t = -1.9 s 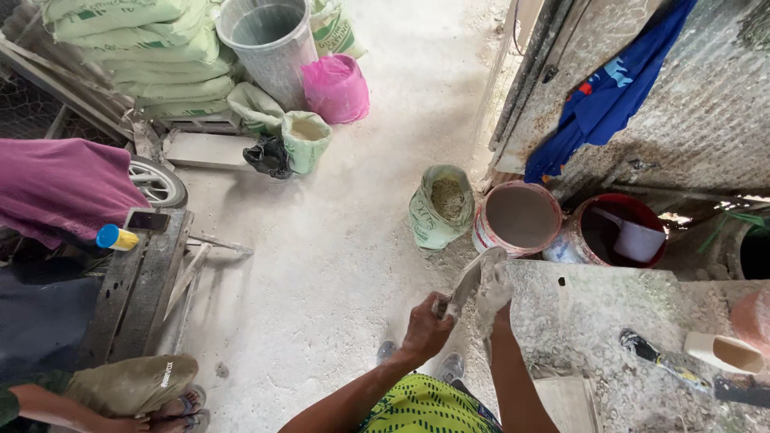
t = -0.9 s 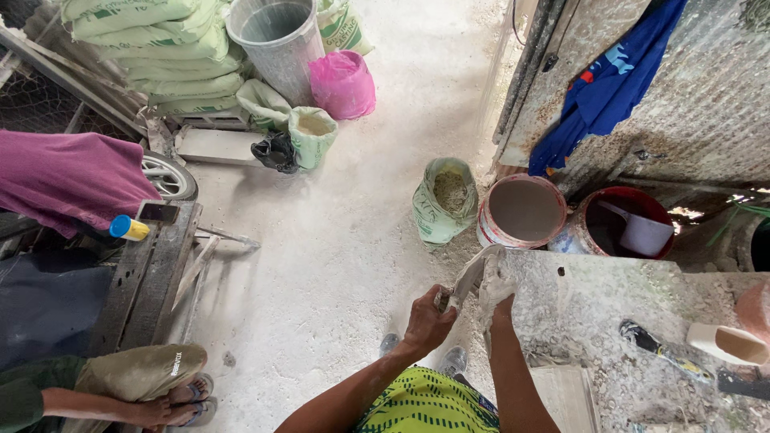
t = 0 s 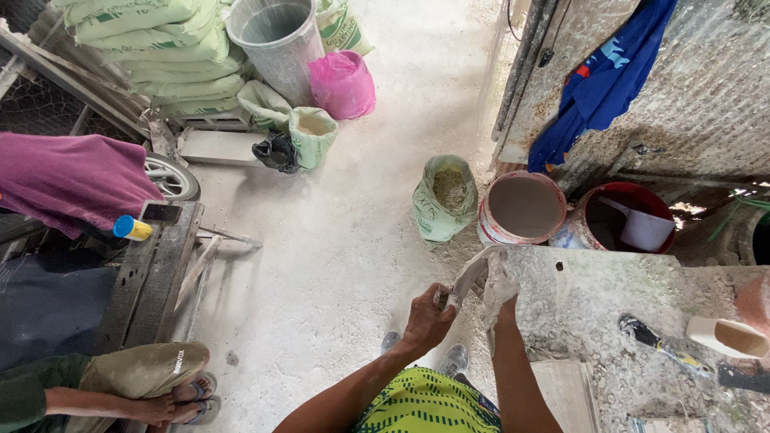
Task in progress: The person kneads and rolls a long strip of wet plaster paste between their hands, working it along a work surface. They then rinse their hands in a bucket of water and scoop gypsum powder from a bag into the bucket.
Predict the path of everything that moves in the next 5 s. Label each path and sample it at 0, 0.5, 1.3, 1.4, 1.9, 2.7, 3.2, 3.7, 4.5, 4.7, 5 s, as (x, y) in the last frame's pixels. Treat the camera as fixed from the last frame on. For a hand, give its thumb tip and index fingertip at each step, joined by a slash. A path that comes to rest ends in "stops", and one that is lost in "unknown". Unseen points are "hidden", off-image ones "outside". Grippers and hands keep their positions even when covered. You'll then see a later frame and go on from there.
curved plaster-coated scraper: (467, 275) (472, 280) (444, 225) (441, 222) (452, 218) (490, 250) (503, 262) (476, 240) (455, 264) (464, 267) (468, 271)
left hand: (452, 306)/(447, 298) (456, 307)/(451, 301) (434, 257)/(435, 253) (430, 256)/(435, 248) (445, 260)/(453, 248) (481, 267)/(484, 276) (490, 286)/(494, 297) (456, 256)/(459, 253) (433, 291)/(441, 293) (440, 292)/(449, 292) (444, 295)/(450, 294)
right hand: (496, 256)/(486, 260) (506, 258)/(494, 260) (463, 278)/(457, 275) (476, 275)/(467, 272) (522, 264)/(491, 254) (482, 295)/(465, 295) (515, 285)/(503, 282) (471, 299)/(462, 308) (556, 399)/(547, 393) (557, 407)/(549, 401) (563, 406)/(554, 401)

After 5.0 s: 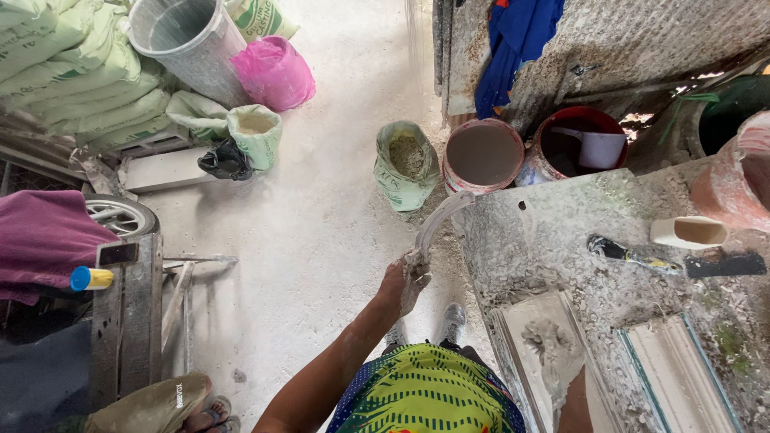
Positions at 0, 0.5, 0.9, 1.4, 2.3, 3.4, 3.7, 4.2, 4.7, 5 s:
curved plaster-coated scraper: (430, 225) (432, 226) (423, 250) (440, 256) (454, 247) (445, 271) (450, 272) (450, 274) (450, 273) (451, 267)
left hand: (412, 254)/(419, 252) (415, 254)/(422, 252) (411, 271)/(414, 271) (419, 281)/(422, 283) (435, 268)/(441, 267) (423, 296)/(429, 293) (427, 297)/(434, 294) (428, 297)/(435, 295) (428, 296)/(434, 294) (434, 291)/(438, 290)
right hand: (545, 327)/(537, 324) (537, 323)/(533, 318) (502, 349)/(502, 349) (526, 335)/(551, 332) (536, 298)/(542, 306) (592, 364)/(588, 345) (547, 308)/(559, 297) (524, 309)/(549, 302) (566, 361)/(583, 362) (552, 296)/(555, 294)

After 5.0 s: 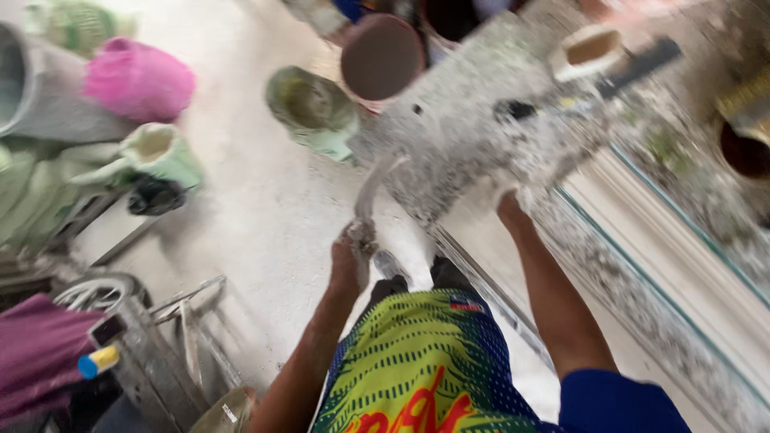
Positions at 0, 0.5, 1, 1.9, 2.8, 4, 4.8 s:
curved plaster-coated scraper: (367, 195) (389, 222) (433, 310) outside outside outside outside
left hand: (360, 226)/(367, 223) (376, 252)/(383, 244) (424, 351)/(428, 343) outside outside outside outside
right hand: (481, 173)/(485, 169) (480, 172)/(484, 167) (550, 242)/(556, 238) outside outside outside outside

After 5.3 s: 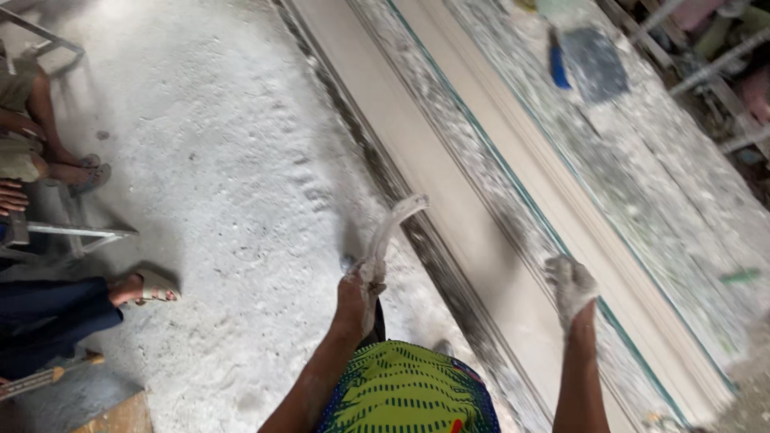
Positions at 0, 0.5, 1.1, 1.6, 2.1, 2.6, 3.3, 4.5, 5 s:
curved plaster-coated scraper: (384, 235) (277, 87) outside outside outside outside outside outside outside
left hand: (361, 265)/(374, 259) (282, 136)/(284, 127) outside/(179, 2) outside outside outside outside outside outside
right hand: (561, 261)/(554, 258) (274, 105)/(278, 107) (297, 8)/(303, 12) outside outside outside outside outside outside

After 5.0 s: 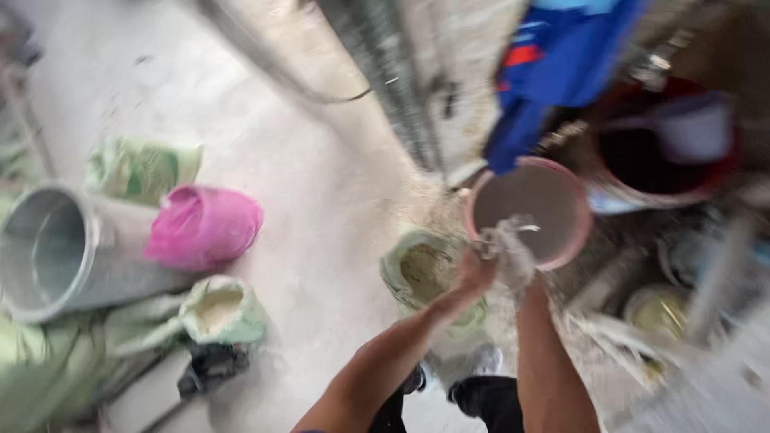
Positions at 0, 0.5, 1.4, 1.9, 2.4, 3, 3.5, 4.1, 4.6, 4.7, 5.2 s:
curved plaster-coated scraper: (505, 232) (528, 206) hidden hidden hidden hidden hidden (539, 178) (538, 172) (538, 170) hidden
left hand: (494, 249)/(484, 243) (525, 210)/(516, 216) (530, 190)/(527, 189) (528, 196)/(526, 194) (526, 202)/(524, 198) (527, 207)/(527, 206) (527, 203)/(527, 202) (532, 207)/(534, 203) (530, 200)/(532, 194) (531, 202)/(536, 196) (521, 203)/(521, 203)
right hand: (494, 237)/(498, 223) (515, 194)/(523, 183) (531, 184)/(539, 175) (525, 184)/(533, 175) (530, 186)/(538, 178) (531, 185)/(540, 176) (527, 189)/(534, 181) (523, 194)/(531, 185) (529, 194)/(537, 185) stops

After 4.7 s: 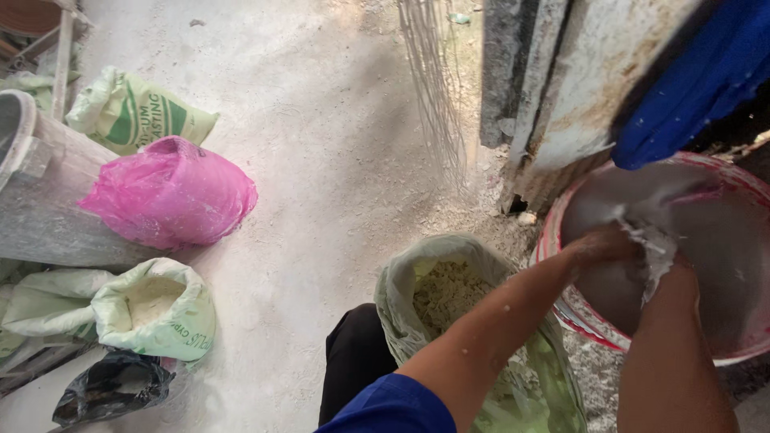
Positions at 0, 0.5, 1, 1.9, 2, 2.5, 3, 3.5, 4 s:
curved plaster-coated scraper: (668, 204) hidden hidden hidden (648, 294) (635, 225) hidden hidden hidden
left hand: (654, 253)/(661, 246) (631, 252)/(627, 253) (671, 219)/(662, 209) (687, 296)/(685, 284) (685, 290)/(682, 280) (690, 245)/(685, 238) (671, 231)/(663, 224) (672, 234)/(661, 222) (691, 262)/(647, 218)
right hand: (640, 244)/(653, 234) (644, 247)/(655, 237) (651, 261)/(660, 244) (592, 265)/(594, 247) (574, 278)/(574, 260) (615, 234)/(619, 218) (644, 207)/(642, 205) (665, 203)/(646, 203) (702, 260)/(685, 206)

